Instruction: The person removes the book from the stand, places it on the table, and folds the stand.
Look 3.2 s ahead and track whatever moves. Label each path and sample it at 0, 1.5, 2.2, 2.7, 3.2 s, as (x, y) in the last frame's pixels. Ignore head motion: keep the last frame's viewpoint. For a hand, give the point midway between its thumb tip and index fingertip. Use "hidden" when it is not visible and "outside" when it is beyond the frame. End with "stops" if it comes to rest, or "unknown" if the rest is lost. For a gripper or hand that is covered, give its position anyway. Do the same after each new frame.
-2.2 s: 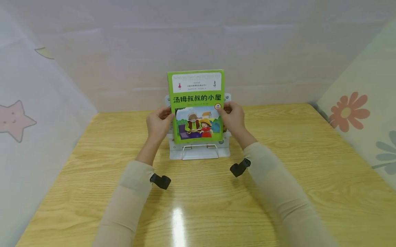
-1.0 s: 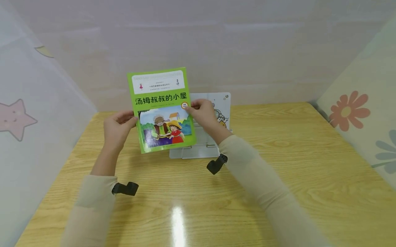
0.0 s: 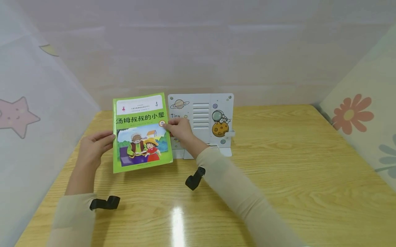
green picture book: (141, 132) (134, 151) stops
left hand: (116, 134) (115, 150) (112, 149) (111, 151) (109, 146)
right hand: (167, 125) (159, 146) stops

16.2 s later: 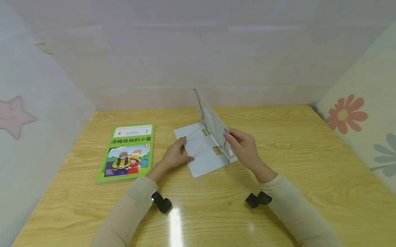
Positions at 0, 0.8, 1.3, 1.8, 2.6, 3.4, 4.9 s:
white folding book stand with space cartoons: (210, 137) (214, 136) (214, 136) (213, 136) (203, 138) (200, 137) (196, 144)
right hand: (228, 133) (240, 127) (240, 127) (235, 129) (217, 136) (205, 145) (185, 167)

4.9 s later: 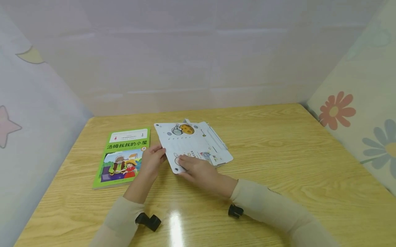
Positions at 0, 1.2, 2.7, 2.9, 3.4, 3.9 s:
left hand: (170, 146) (169, 160) stops
right hand: (181, 168) (179, 179) (225, 149) (225, 152) (224, 152) (220, 156)

